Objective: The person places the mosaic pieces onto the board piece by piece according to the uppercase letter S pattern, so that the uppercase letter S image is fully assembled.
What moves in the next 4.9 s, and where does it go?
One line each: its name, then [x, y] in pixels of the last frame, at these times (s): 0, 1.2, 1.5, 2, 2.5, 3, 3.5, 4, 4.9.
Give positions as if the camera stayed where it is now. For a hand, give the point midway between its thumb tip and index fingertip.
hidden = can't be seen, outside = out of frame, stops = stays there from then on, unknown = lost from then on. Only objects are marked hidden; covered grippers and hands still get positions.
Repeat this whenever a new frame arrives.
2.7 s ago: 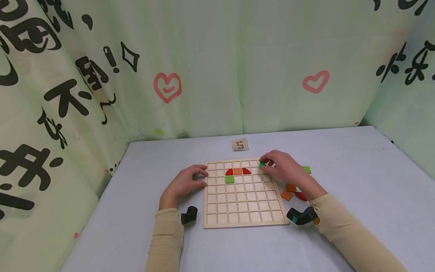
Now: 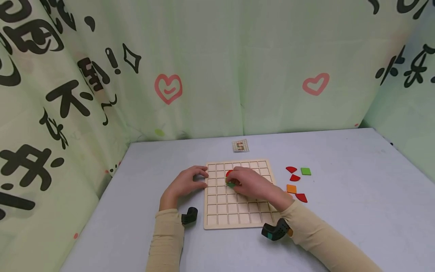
right hand: [237, 184] [236, 189] [236, 188] [236, 187] [235, 189] [236, 187] [239, 186] [273, 179] [297, 189]

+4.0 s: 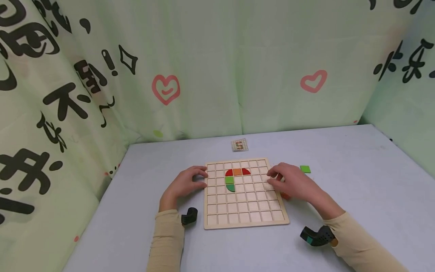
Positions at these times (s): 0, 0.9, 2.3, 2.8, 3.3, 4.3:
orange square tile: [291, 187] [291, 186] [286, 179] [269, 178] [246, 182] [240, 188]
right hand: [272, 178] [296, 188] [288, 180] [273, 179] [250, 181] [245, 187]

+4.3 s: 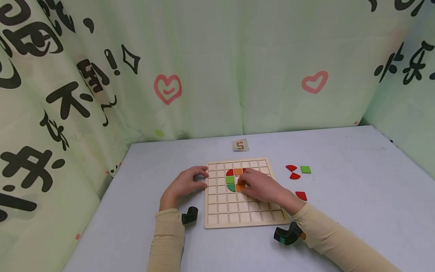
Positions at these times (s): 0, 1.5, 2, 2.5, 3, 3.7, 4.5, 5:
red quarter-circle tile: [301, 196] [301, 196] [301, 195] [299, 194] [297, 191] [299, 188] [298, 186] [294, 183]
right hand: [246, 186] [294, 176] [301, 191] [302, 195] [299, 193] [299, 191] [300, 188] [296, 186]

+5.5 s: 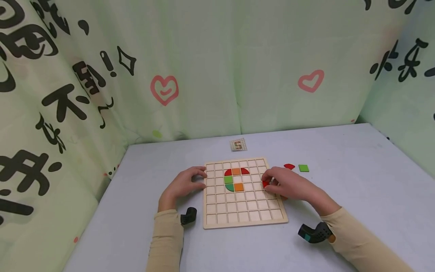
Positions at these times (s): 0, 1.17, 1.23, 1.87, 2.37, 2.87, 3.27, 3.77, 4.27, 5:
red quarter-circle tile: [266, 184] [246, 186] stops
right hand: [269, 185] [251, 185] [251, 185] [251, 186] [251, 186] [253, 184] [270, 178] [295, 166] [307, 164] [306, 169]

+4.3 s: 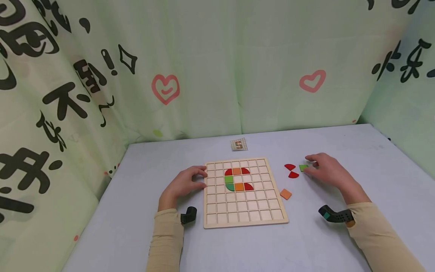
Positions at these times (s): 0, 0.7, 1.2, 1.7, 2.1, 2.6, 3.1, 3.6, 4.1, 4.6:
light green square tile: [304, 168] [305, 169] [305, 167] [299, 164] [289, 163] [271, 179] [257, 194] [253, 195] stops
right hand: [308, 164] [307, 169] [306, 167] [299, 165] [290, 165] [274, 180] [259, 195] [255, 195] stops

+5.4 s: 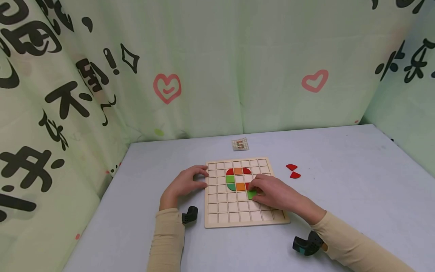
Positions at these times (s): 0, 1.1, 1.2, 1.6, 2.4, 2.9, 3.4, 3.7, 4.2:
right hand: [256, 193] [257, 193] [259, 191] [281, 174] [304, 166] [299, 177] [295, 181] stops

